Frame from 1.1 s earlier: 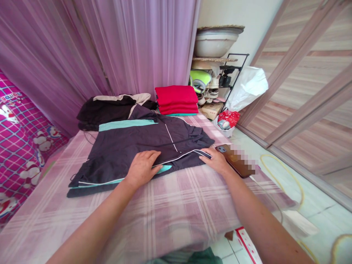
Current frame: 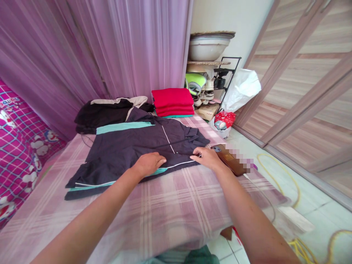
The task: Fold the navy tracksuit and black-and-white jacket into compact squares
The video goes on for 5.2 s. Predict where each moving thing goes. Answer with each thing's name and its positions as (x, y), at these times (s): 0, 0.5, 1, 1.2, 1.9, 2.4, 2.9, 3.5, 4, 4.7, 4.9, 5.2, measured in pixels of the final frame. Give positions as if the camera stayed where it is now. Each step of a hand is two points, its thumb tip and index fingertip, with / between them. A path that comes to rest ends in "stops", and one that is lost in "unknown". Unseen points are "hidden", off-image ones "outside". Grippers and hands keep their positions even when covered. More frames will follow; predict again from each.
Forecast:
navy tracksuit jacket with teal panels: (143, 148) (144, 148) (144, 148) (144, 149) (145, 149) (146, 148) (145, 149) (142, 150) (143, 150) (141, 157) (145, 160) (143, 160)
left hand: (164, 160)/(165, 161) (149, 152)/(148, 151) (160, 165)/(164, 155) (161, 167)/(164, 157) (141, 157)/(139, 148) (142, 158)/(140, 148) (129, 163)/(129, 154) (105, 171)/(104, 163) (108, 187)/(109, 169) (77, 200)/(95, 189) (81, 209)/(94, 195) (112, 178)/(117, 170)
right hand: (192, 156)/(193, 156) (193, 154)/(192, 155) (193, 151)/(193, 151) (183, 149)/(180, 142) (184, 157)/(183, 150) (156, 157)/(154, 148) (167, 162)/(166, 154) (184, 164)/(185, 154) (195, 166)/(186, 158) (201, 171)/(190, 170) (207, 178)/(194, 173) (163, 169)/(159, 161)

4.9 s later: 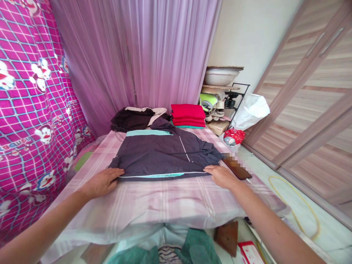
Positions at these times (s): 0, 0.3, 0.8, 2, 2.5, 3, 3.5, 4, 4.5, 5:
left hand: (117, 180)/(124, 174) (141, 161)/(142, 158) (148, 161)/(147, 155) (139, 162)/(140, 155) (139, 162)/(140, 155) (139, 162)/(140, 155) (140, 162)/(139, 155) (167, 160)/(163, 153) unknown
right hand: (213, 175)/(202, 171) (179, 161)/(175, 156) (183, 166)/(182, 159) (198, 167)/(197, 161) (198, 167)/(197, 160) (176, 161)/(174, 153) (195, 165)/(194, 158) (196, 164)/(195, 158) (187, 159)/(186, 153) (182, 164)/(179, 158)

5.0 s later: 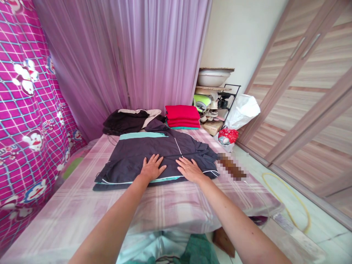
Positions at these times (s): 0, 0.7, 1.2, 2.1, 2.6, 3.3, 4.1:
left hand: (166, 165)/(163, 157) (140, 167)/(139, 159) stops
right hand: (178, 167)/(176, 161) (181, 167)/(179, 161) (180, 167)/(179, 160) (166, 166)/(165, 161) (181, 167)/(179, 161) (152, 159)/(151, 152) (166, 164)/(162, 160)

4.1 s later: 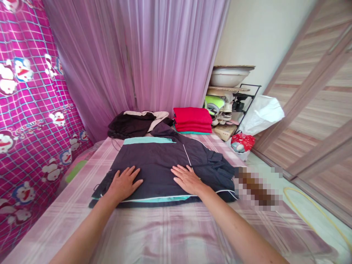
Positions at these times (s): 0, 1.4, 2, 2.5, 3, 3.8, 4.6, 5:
right hand: (173, 177)/(169, 170) (190, 170)/(185, 167) (205, 162)/(201, 162) (195, 169)/(192, 166) (194, 169)/(190, 164) (188, 160)/(185, 158) (178, 132)/(177, 134) (173, 130)/(172, 133)

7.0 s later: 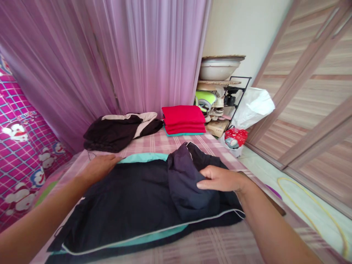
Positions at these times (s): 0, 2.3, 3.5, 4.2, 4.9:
navy tracksuit jacket with teal panels: (153, 194) (154, 203) (146, 188) (148, 187) (149, 187)
left hand: (115, 163)/(122, 160) (112, 169)/(111, 168) (142, 180)/(145, 167) (186, 215)/(192, 199) (160, 177)/(157, 157)
right hand: (196, 187)/(203, 191) (200, 158)/(199, 154) (194, 153)/(191, 155) (209, 161)/(205, 162) (208, 160)/(204, 161)

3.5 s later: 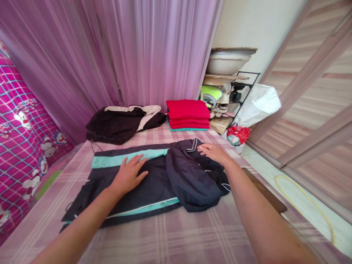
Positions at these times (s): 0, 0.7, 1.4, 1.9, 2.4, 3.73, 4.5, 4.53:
navy tracksuit jacket with teal panels: (150, 180) (153, 179) (154, 179) (155, 179) (158, 178) (155, 177) stops
left hand: (146, 172)/(149, 160) (191, 207)/(196, 193) (166, 170)/(163, 150) (148, 143)/(147, 137) (112, 161)/(99, 149) (175, 184)/(169, 189) (162, 182)/(155, 185) (162, 182)/(156, 185)
right hand: (199, 148)/(195, 150) (214, 156)/(209, 158) (212, 156)/(208, 157) (211, 157)/(207, 158) (200, 149)/(195, 144) (197, 162)/(189, 163) (189, 163)/(191, 171) (189, 163)/(189, 170)

